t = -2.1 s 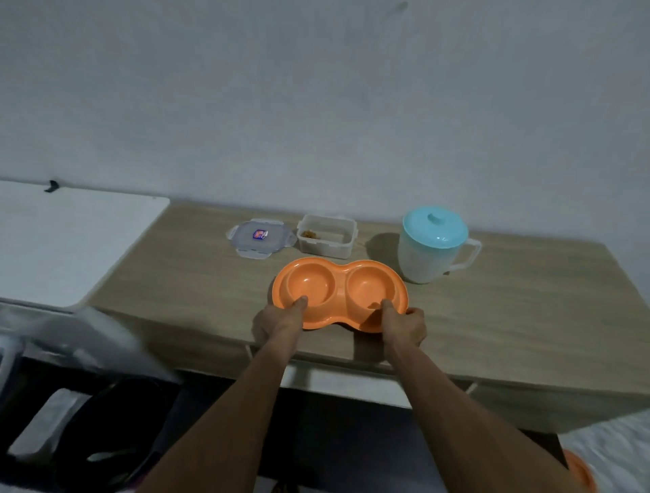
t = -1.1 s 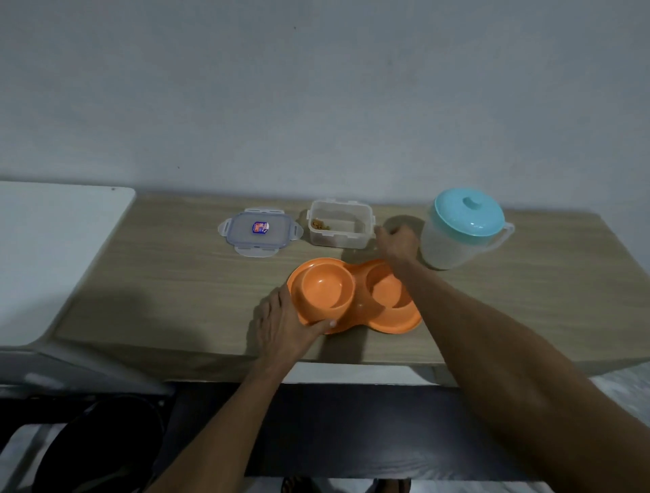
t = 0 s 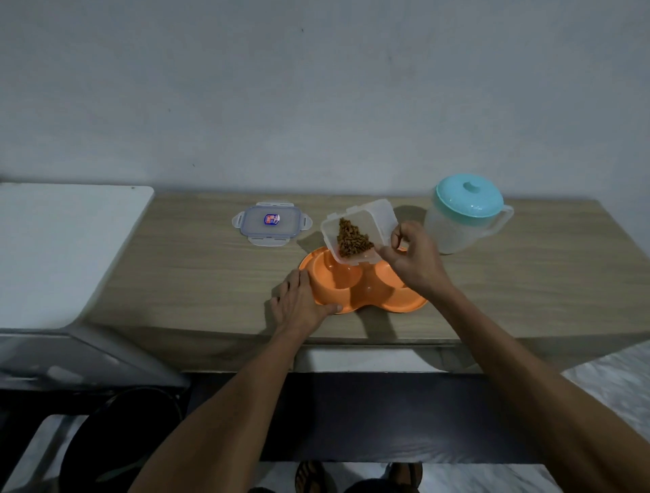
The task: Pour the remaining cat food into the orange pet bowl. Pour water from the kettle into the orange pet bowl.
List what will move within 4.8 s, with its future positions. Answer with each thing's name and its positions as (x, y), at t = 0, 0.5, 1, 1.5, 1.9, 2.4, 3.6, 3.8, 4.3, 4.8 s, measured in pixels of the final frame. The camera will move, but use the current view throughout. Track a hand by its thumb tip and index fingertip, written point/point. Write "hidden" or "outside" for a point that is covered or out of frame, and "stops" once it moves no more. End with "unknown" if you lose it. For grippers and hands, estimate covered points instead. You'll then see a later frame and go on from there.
clear plastic food box: (360, 233) (346, 253) (339, 255) (345, 242) (347, 204) (348, 214) stops
plastic pitcher with blue lid: (463, 212) (463, 212) (463, 212) (463, 212) (463, 212) (463, 212) (459, 213) (457, 213) (456, 217) (450, 234)
left hand: (344, 307)/(304, 268) (340, 307)/(304, 268) (341, 306)/(302, 264) (342, 307)/(304, 269) (343, 306)/(304, 270) (341, 306)/(303, 268) (408, 296)/(371, 252) stops
right hand: (380, 247)/(395, 247) (363, 281)/(377, 274) (364, 283)/(370, 276) (365, 269)/(375, 262) (365, 203)/(379, 204) (375, 214)/(372, 220) (520, 202)/(504, 216) (504, 194)/(487, 214) (489, 188)/(509, 206) (455, 192)/(476, 214)

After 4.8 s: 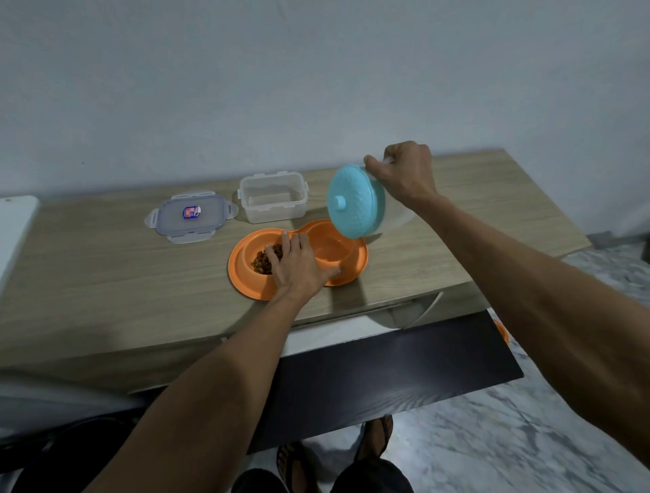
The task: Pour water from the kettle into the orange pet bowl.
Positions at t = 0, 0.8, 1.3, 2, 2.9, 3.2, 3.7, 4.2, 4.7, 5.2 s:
plastic pitcher with blue lid: (372, 200) (361, 203) (358, 202) (358, 200) (363, 205) (368, 195) (347, 159) (341, 167) (344, 172) (344, 172)
left hand: (342, 267)/(301, 233) (345, 268)/(301, 234) (345, 269)/(301, 233) (345, 268)/(300, 234) (339, 269)/(302, 234) (343, 269)/(300, 232) (337, 267)/(300, 230) (338, 267)/(300, 231) (342, 268)/(300, 230) (261, 247)/(224, 256)
right hand: (369, 157)/(391, 177) (343, 158)/(368, 174) (338, 160)/(363, 176) (332, 159)/(354, 170) (358, 160)/(376, 179) (389, 160)/(402, 168) (376, 143)/(380, 151) (368, 155)/(371, 160) (386, 149)/(380, 166) (357, 218)/(363, 235)

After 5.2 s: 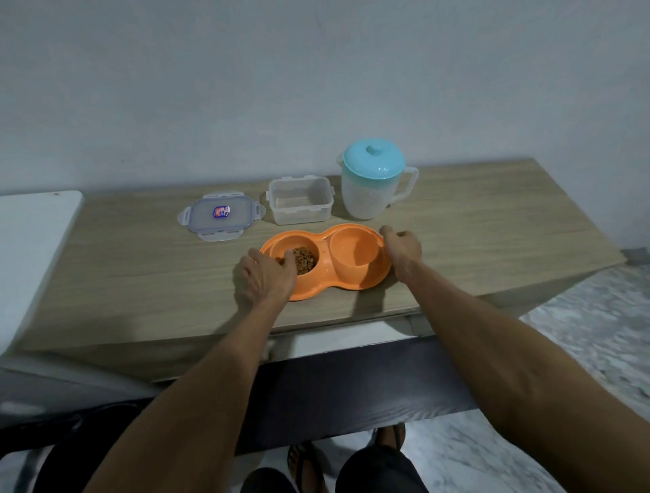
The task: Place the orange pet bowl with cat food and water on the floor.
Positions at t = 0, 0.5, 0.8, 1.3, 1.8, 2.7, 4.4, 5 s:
orange double pet bowl: (325, 260) (335, 266) (394, 270) (628, 322) outside outside (578, 345) outside
left hand: (288, 249)/(252, 256) (296, 266)/(277, 275) (356, 267)/(333, 270) (590, 310)/(545, 306) outside outside/(640, 311) (563, 346)/(554, 350) outside/(639, 318)
right hand: (383, 224)/(387, 240) (386, 253)/(407, 251) (454, 263)/(474, 263) outside outside outside (596, 341)/(601, 341) outside

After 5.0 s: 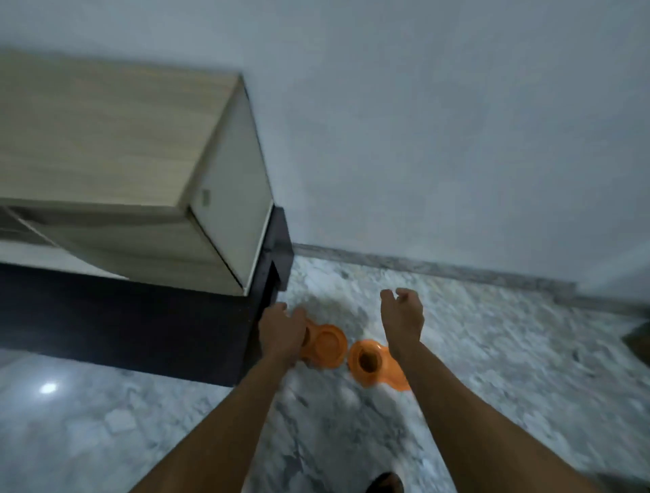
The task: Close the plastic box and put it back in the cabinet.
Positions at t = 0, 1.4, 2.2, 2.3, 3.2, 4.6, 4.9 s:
left hand: (301, 305)/(287, 315) outside outside outside outside outside outside
right hand: (386, 291)/(394, 289) outside outside outside outside outside outside

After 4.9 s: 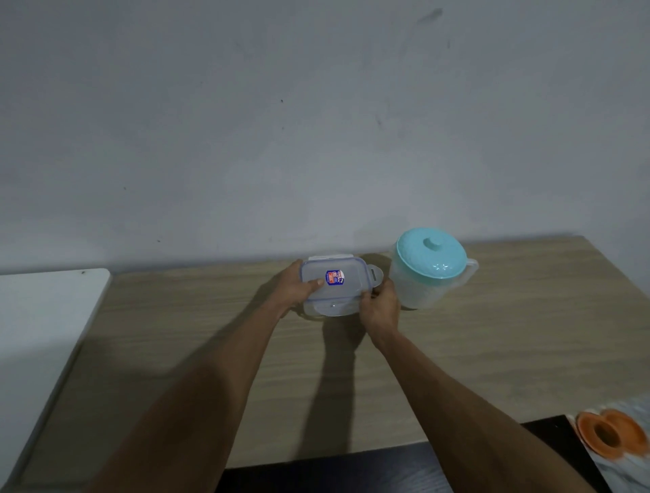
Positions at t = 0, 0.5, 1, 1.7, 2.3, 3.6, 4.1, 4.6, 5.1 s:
clear plastic food box: (338, 299) (325, 301) (323, 301) (327, 300) (327, 299) outside outside (334, 426) (331, 417)
clip-on plastic lid with sticker: (335, 280) (325, 281) (324, 283) (327, 282) (327, 282) outside outside (332, 412) (330, 406)
left hand: (322, 283)/(314, 271) (314, 281)/(305, 269) (312, 285)/(303, 274) (316, 283)/(304, 273) (309, 281)/(298, 285) outside outside (319, 438)/(307, 426) (318, 433)/(308, 425)
right hand: (364, 292)/(372, 283) (327, 325)/(331, 261) (330, 320)/(324, 255) (337, 288)/(355, 276) (339, 286)/(348, 282) outside (377, 489)/(380, 472) (350, 411)/(355, 396) (350, 401)/(358, 387)

